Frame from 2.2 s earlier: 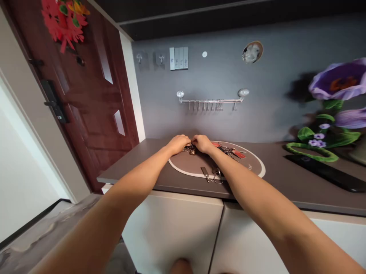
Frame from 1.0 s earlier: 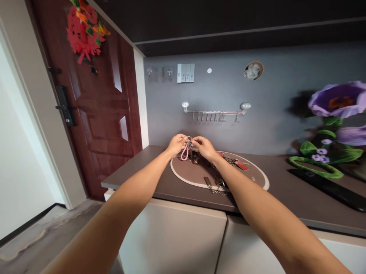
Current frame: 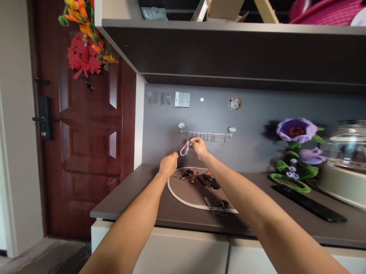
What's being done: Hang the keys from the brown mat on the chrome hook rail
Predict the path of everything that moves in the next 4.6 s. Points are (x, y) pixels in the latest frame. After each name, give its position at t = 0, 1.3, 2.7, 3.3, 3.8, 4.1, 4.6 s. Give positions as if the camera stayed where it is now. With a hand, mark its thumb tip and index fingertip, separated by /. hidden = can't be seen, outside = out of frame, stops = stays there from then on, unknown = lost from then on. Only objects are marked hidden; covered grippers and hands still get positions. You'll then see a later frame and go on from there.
small silver key bunch: hidden hidden (182, 175) (184, 171) (186, 166) stops
left hand: (177, 156)/(177, 158) (179, 159)/(181, 159) (178, 180)/(177, 177) (182, 168)/(180, 171) (184, 159)/(184, 163) stops
right hand: (191, 141)/(191, 141) (190, 148)/(189, 147) (190, 172)/(187, 172) (190, 172)/(186, 172) (189, 167)/(187, 165) (190, 162)/(188, 160) (187, 165)/(187, 164)

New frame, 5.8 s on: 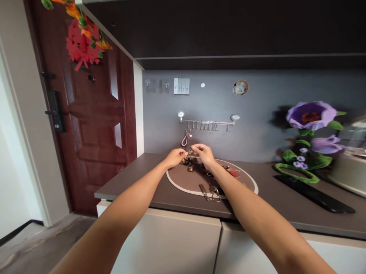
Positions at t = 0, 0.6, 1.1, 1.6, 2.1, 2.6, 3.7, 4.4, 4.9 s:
small silver key bunch: (191, 151) (194, 135) (194, 133) (192, 136) stops
left hand: (188, 153)/(187, 157) (184, 153)/(185, 157) (183, 153)/(185, 156) (182, 153)/(183, 156) (183, 156)/(184, 157) (185, 165)/(187, 161) (185, 156)/(186, 160) (188, 149)/(187, 153) (188, 150)/(189, 153)
right hand: (192, 146)/(191, 147) (195, 128)/(195, 129) (196, 127)/(195, 127) (195, 131)/(194, 131) (195, 138)/(194, 137) (195, 156)/(192, 155) (192, 161)/(189, 161) (190, 155)/(188, 154) (191, 155)/(190, 155)

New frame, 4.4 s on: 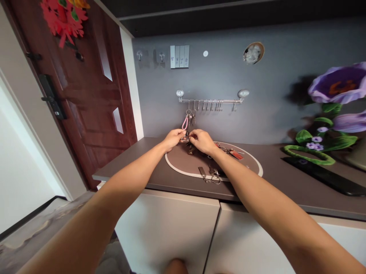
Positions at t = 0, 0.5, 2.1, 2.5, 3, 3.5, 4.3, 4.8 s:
small black-headed key set: (188, 138) (188, 138) (196, 129) (199, 114) hidden hidden (198, 116) (198, 116)
left hand: (189, 131)/(188, 135) (189, 133)/(189, 135) (187, 140)/(189, 142) (187, 140)/(189, 143) (187, 139)/(189, 143) (186, 140)/(188, 144) (188, 143)/(187, 142) (190, 143)/(189, 144)
right hand: (191, 138)/(189, 137) (192, 138)/(191, 138) (198, 126)/(199, 128) (202, 109)/(202, 111) unknown

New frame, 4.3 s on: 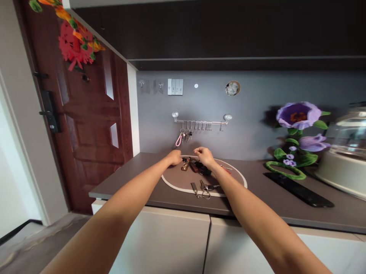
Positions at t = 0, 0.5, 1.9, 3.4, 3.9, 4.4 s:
black-headed key bunch: (186, 160) (186, 161) (187, 153) (189, 150) (194, 150) (197, 139)
left hand: (181, 159)/(181, 158) (184, 159)/(183, 160) (183, 147)/(185, 149) (184, 146)/(187, 148) (187, 152)/(190, 154) (186, 153)/(187, 156)
right hand: (195, 151)/(194, 152) (195, 155)/(193, 156) (188, 154)/(189, 153) (192, 148)/(191, 149) (195, 147)/(194, 149) (199, 135)/(199, 136)

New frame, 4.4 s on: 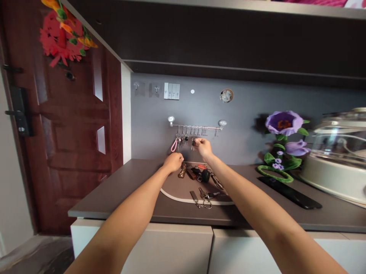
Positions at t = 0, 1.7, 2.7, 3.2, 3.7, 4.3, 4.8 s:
keys with bronze-brown strap: (182, 173) (182, 173) (182, 173) (177, 172) (179, 162) (179, 154) (180, 155)
left hand: (182, 159)/(183, 161) (184, 164)/(183, 162) (183, 170)/(180, 171) (180, 168)/(177, 168) (180, 153)/(181, 154) (178, 145)/(180, 148) (178, 145)/(180, 147)
right hand: (195, 139)/(195, 141) (194, 142)/(193, 142) (191, 162)/(189, 162) (191, 161)/(189, 161) (191, 161)/(188, 161) (188, 157)/(185, 156) (188, 156)/(186, 156)

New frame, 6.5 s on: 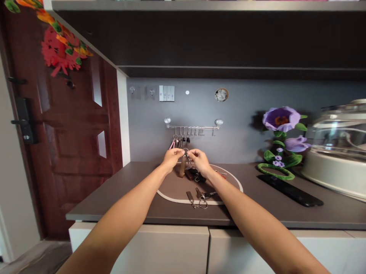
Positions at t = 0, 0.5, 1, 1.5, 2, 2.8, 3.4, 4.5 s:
keys with bronze-brown strap: (184, 162) (189, 149) (190, 143) (190, 146) stops
left hand: (186, 151)/(185, 152) (182, 149)/(183, 149) (179, 149)/(181, 149) (179, 150)/(181, 150) (179, 151)/(181, 151) (179, 156)/(179, 156) (179, 165)/(179, 165) (179, 163)/(180, 163)
right hand: (188, 151)/(188, 154) (192, 140)/(193, 143) (194, 134)/(194, 135) (194, 137)/(194, 138) (193, 139)/(193, 140) (189, 162)/(191, 161) (188, 168)/(190, 166) (188, 159)/(189, 159)

